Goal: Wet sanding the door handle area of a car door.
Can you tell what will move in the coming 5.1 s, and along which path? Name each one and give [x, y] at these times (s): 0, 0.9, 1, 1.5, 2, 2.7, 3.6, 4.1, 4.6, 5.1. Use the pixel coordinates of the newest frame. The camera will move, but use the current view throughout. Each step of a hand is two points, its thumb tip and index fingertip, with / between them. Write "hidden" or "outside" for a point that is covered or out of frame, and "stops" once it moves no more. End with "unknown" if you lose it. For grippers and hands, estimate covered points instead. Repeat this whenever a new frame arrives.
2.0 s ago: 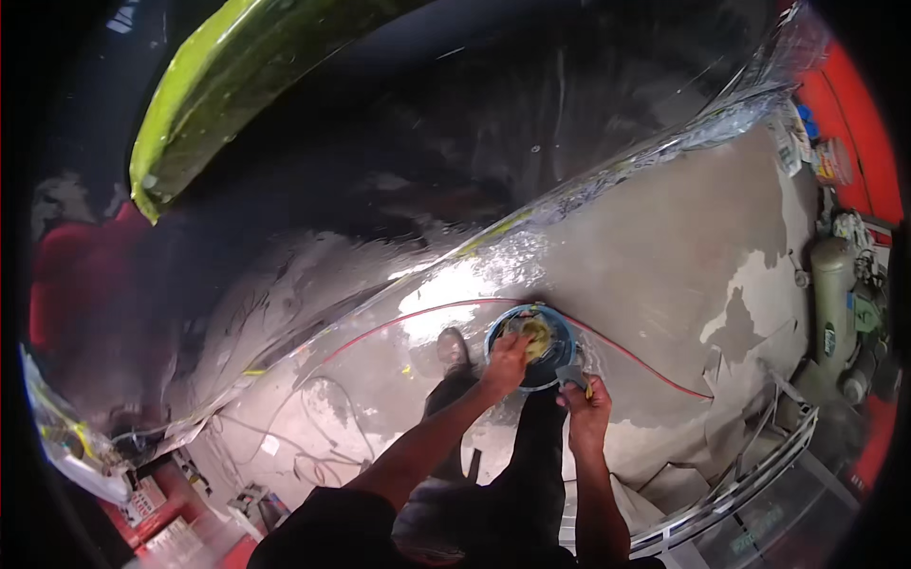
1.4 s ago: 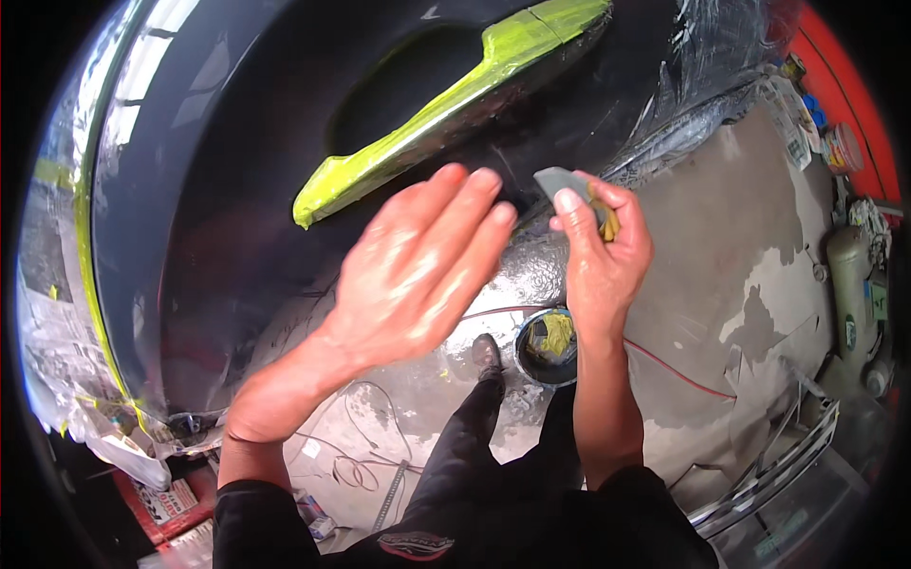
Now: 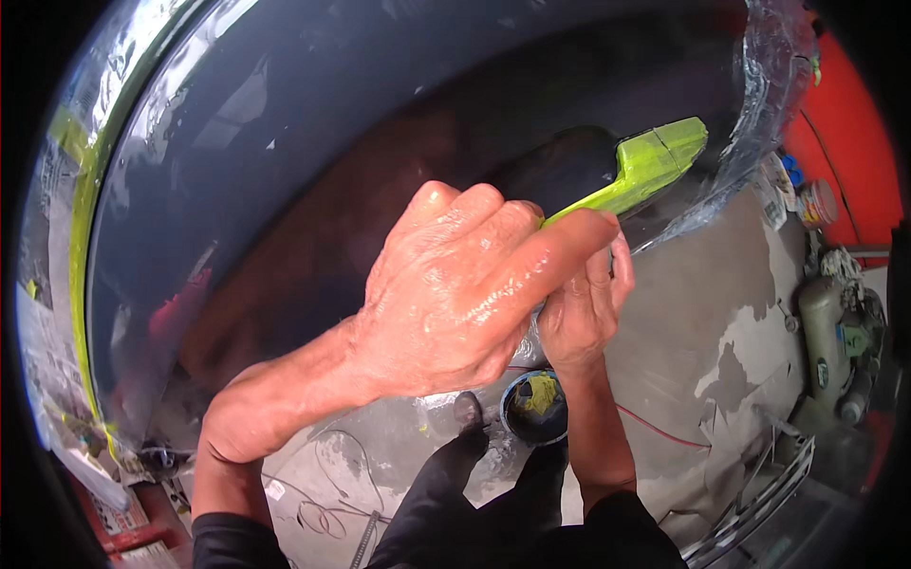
folded gray and yellow sandpaper: hidden [565, 204] [567, 216] [624, 299] [576, 377] [586, 345] [578, 175] [586, 153] hidden hidden
left hand: [498, 289]/[575, 232] [506, 300]/[567, 245] [508, 300]/[566, 245] [514, 286]/[574, 264] [556, 289]/[576, 226] [562, 374]/[588, 357] [606, 284]/[582, 197] [621, 283]/[581, 184] [603, 289]/[576, 210] [536, 247]/[573, 209]
right hand: [566, 261]/[565, 234] [562, 236]/[565, 191] [570, 252]/[567, 208] [610, 308]/[622, 288] [573, 383]/[576, 368] [585, 376]/[576, 362] [618, 391]/[608, 384] [615, 403]/[604, 395] [623, 408]/[611, 400] [615, 410]/[605, 402]

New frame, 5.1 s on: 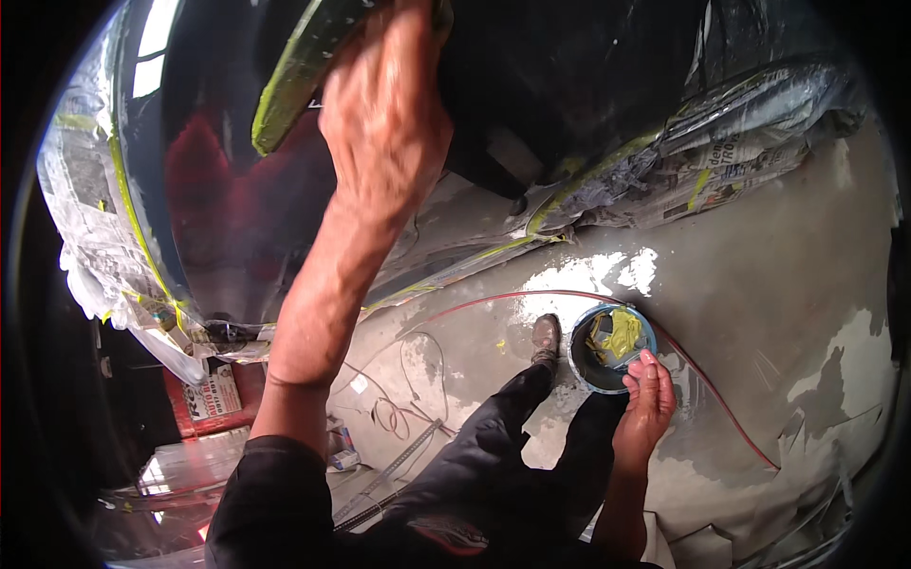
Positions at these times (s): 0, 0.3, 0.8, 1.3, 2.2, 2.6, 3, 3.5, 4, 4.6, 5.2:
folded gray and yellow sandpaper: hidden hidden [402, 74] [446, 24] outside [367, 12] [381, 63] [430, 227] hidden [185, 30] [193, 39]
left hand: [405, 74]/[417, 11] [404, 53]/[380, 4] [448, 109]/[396, 37] [404, 60]/outside [539, 71]/outside [529, 107]/[411, 4] [455, 129]/[428, 45] [455, 380]/[432, 303] [289, 181]/[307, 99] [318, 121]/outside [307, 97]/[307, 6]
right hand: [652, 371]/[646, 354] [655, 371]/[648, 356] [666, 370]/[659, 354] [660, 364]/[652, 348] [681, 372]/[669, 354] [660, 370]/[653, 353] [611, 347]/[610, 329] [351, 247]/[441, 180] unknown

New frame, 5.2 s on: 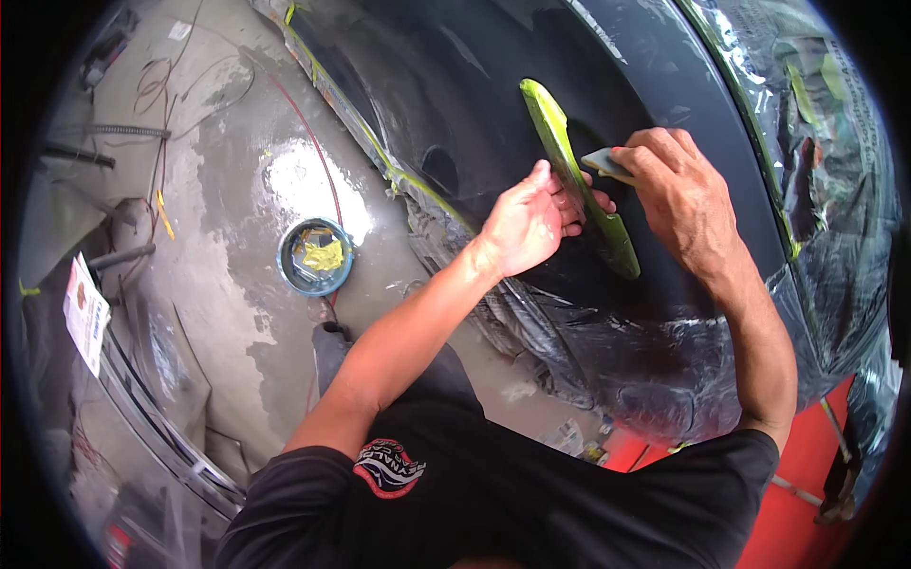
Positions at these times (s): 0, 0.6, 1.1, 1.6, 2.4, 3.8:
folded gray and yellow sandpaper: [609, 165] [605, 178] [614, 170] [593, 134] stops
left hand: [541, 157]/[590, 179] [527, 174]/[574, 170] [523, 183]/[549, 168] [518, 184]/[548, 173] [528, 175]/[554, 173] [528, 172]/[559, 176]
right hand: [639, 183]/[623, 153] [626, 198]/[612, 178] [626, 188]/[608, 167] [615, 162]/[578, 137] [609, 161]/[575, 141] [612, 170]/[573, 148]

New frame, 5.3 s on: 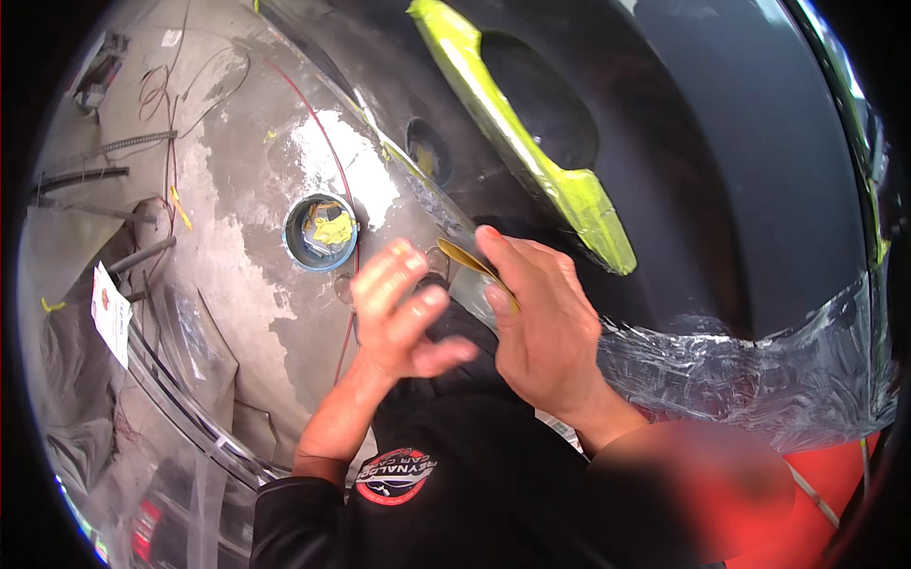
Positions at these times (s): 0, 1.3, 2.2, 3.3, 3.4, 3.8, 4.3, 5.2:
folded gray and yellow sandpaper: [473, 265] [495, 185] [423, 92] [410, 33] [413, 39] [409, 20] [408, 13] [449, 84]
left hand: [466, 324]/[439, 278] [489, 195]/[489, 165] [449, 127]/[397, 78] [427, 36]/[428, 50] [428, 39]/[428, 53] [433, 25]/[434, 34] [409, 15]/[420, 29] [451, 75]/[445, 81]
right hand: [483, 294]/[480, 243] [546, 203]/[540, 122] [559, 206]/[561, 126] [546, 196]/[535, 117] [545, 196]/[534, 117] [541, 193]/[528, 116] [544, 194]/[529, 116] [538, 193]/[519, 121]

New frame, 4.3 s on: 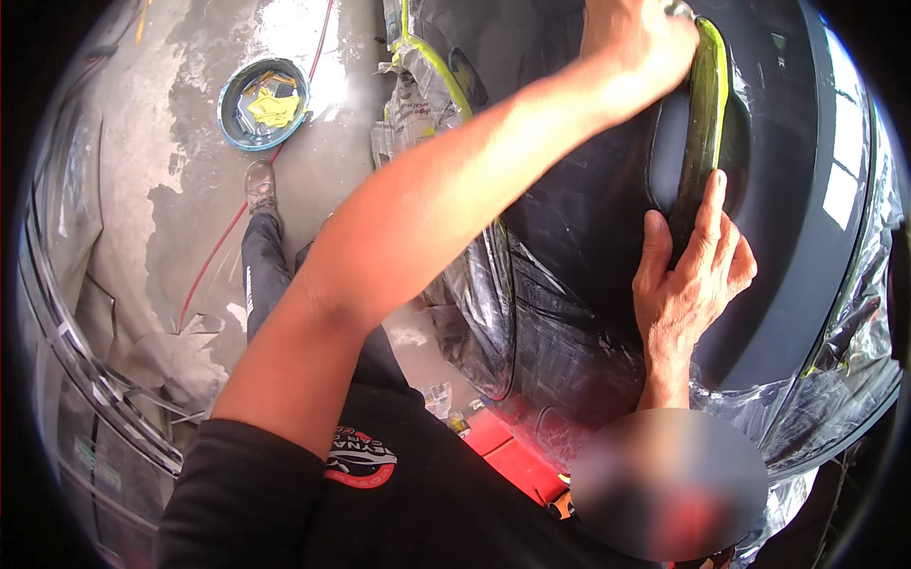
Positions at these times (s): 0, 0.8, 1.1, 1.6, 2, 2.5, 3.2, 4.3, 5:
folded gray and yellow sandpaper: [678, 10] [657, 80] [660, 71] [654, 106] [670, 74] [610, 117] [703, 368] [701, 296] [735, 167]
left hand: [680, 13]/[663, 22] [668, 79]/[655, 75] [675, 91]/[655, 82] [669, 113]/[650, 90] [681, 109]/[670, 92] [626, 122]/[621, 94] [635, 238]/[659, 166] [649, 198]/[683, 189] [642, 202]/[684, 193]
right hand: [654, 218]/[719, 174] [651, 214]/[712, 171] [653, 212]/[714, 169] [654, 212]/[714, 168] [654, 210]/[714, 167] [651, 262]/[696, 232] [691, 352]/[705, 336] [697, 294]/[717, 275] [746, 180]/[746, 158]

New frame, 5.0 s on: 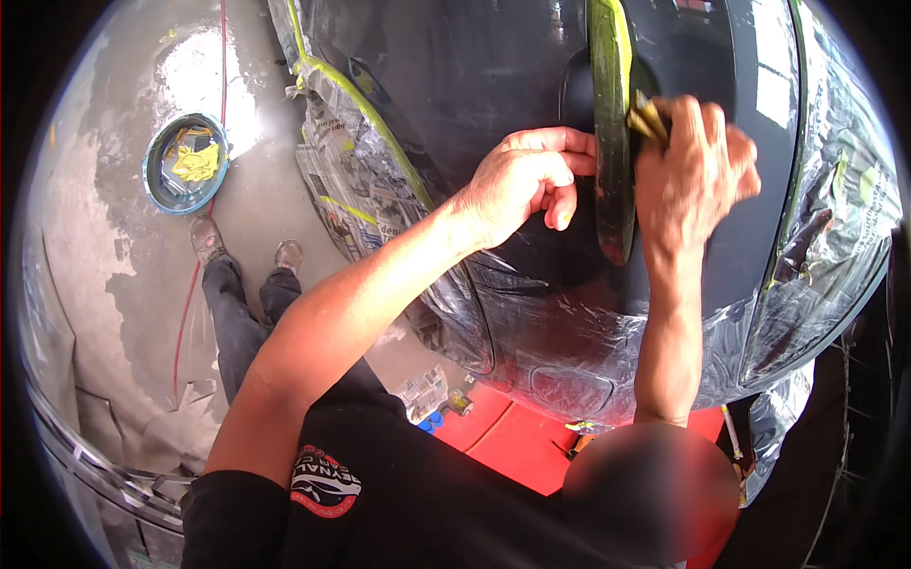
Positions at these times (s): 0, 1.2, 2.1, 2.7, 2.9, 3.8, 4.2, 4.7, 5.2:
folded gray and yellow sandpaper: [648, 118] [651, 35] [657, 27] [649, 67] [642, 148] [635, 80] [639, 88] [640, 123] [722, 182]
left hand: [562, 176]/[602, 153] [562, 170]/[601, 156] [556, 177]/[595, 157] [555, 173]/[594, 156] [551, 166]/[587, 145] [563, 175]/[605, 153] [554, 182]/[599, 157] [553, 176]/[596, 153] [545, 165]/[568, 122]
right hand: [662, 128]/[658, 108] [656, 53]/[662, 41] [679, 39]/[683, 36] [668, 86]/[676, 87] [661, 154]/[667, 152] [660, 93]/[663, 78] [665, 109]/[666, 100] [662, 125]/[663, 117] [715, 189]/[732, 158]

